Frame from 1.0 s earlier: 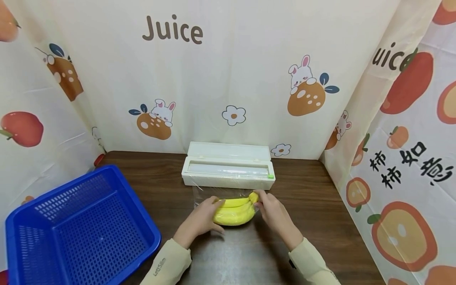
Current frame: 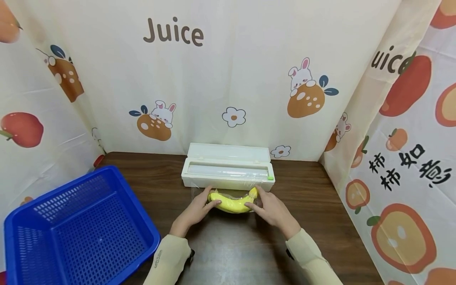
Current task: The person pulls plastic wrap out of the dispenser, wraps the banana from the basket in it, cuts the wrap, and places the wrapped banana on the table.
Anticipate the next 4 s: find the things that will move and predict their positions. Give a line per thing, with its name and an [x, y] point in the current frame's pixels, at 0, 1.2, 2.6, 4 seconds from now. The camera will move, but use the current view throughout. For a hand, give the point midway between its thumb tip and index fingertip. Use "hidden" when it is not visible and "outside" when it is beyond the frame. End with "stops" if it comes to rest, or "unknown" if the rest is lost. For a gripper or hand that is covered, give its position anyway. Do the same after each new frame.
yellow banana bunch: [233, 203] [229, 197] [232, 193] [231, 193]
left hand: [217, 194] [211, 184] [240, 196] [239, 194]
right hand: [251, 195] [248, 196] [258, 202] [255, 195]

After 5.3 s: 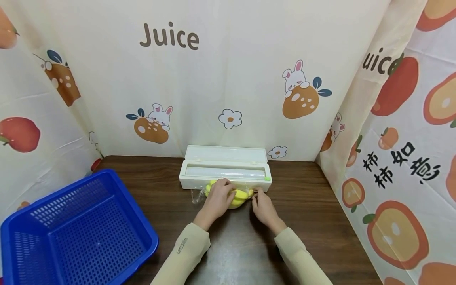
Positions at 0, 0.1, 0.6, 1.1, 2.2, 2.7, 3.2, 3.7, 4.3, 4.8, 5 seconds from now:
left hand: [236, 192] [236, 192] [238, 185] [253, 179] [265, 178] [268, 181] [265, 180] [264, 181] [263, 181] [261, 181] [259, 181]
right hand: [253, 194] [254, 194] [265, 189] [265, 182] stops

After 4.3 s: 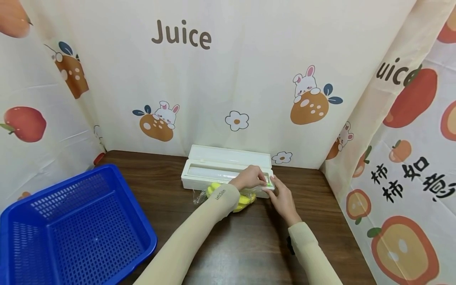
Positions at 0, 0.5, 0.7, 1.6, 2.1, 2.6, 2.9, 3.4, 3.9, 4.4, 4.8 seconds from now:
green cutter slider: [269, 184] [267, 184] [264, 183] [261, 183] [262, 183] [261, 183] [260, 182] [260, 183] [258, 183] stops
left hand: [267, 186] [265, 185] [263, 185] [261, 186] [262, 184] [262, 185] [261, 185] [259, 185] [258, 185] stops

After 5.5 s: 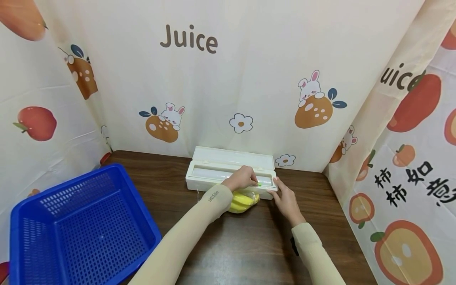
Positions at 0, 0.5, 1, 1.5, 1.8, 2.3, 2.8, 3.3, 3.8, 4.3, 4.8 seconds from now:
green cutter slider: [259, 184] [257, 183] [256, 183] [254, 183] [253, 183] [254, 183] [253, 184] [251, 183] [249, 183] [247, 183] [245, 182]
left hand: [258, 186] [258, 186] [256, 186] [254, 185] [253, 185] [254, 186] [252, 186] [250, 186] [248, 186] stops

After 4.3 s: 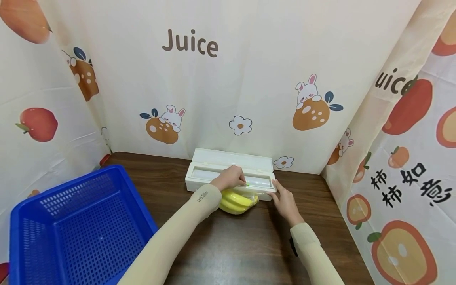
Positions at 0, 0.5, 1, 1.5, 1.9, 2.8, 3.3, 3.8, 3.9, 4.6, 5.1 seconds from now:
green cutter slider: [247, 184] [244, 183] [243, 183] [239, 183] [237, 182] [235, 182] [234, 181] [233, 181] stops
left hand: [246, 186] [244, 186] [242, 186] [239, 185] [236, 185] [235, 185] [234, 185] [233, 185] stops

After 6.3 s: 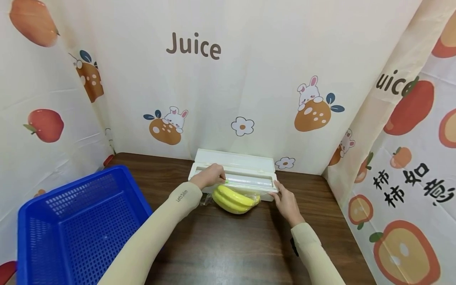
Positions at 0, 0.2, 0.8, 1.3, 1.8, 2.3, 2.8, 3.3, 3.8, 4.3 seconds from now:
green cutter slider: [226, 181] [225, 181] [224, 181] [222, 181] [221, 180] [218, 180] [215, 180] [213, 180] stops
left hand: [224, 184] [225, 183] [224, 185] [223, 185] [222, 184] [220, 184] [215, 183] [213, 183] stops

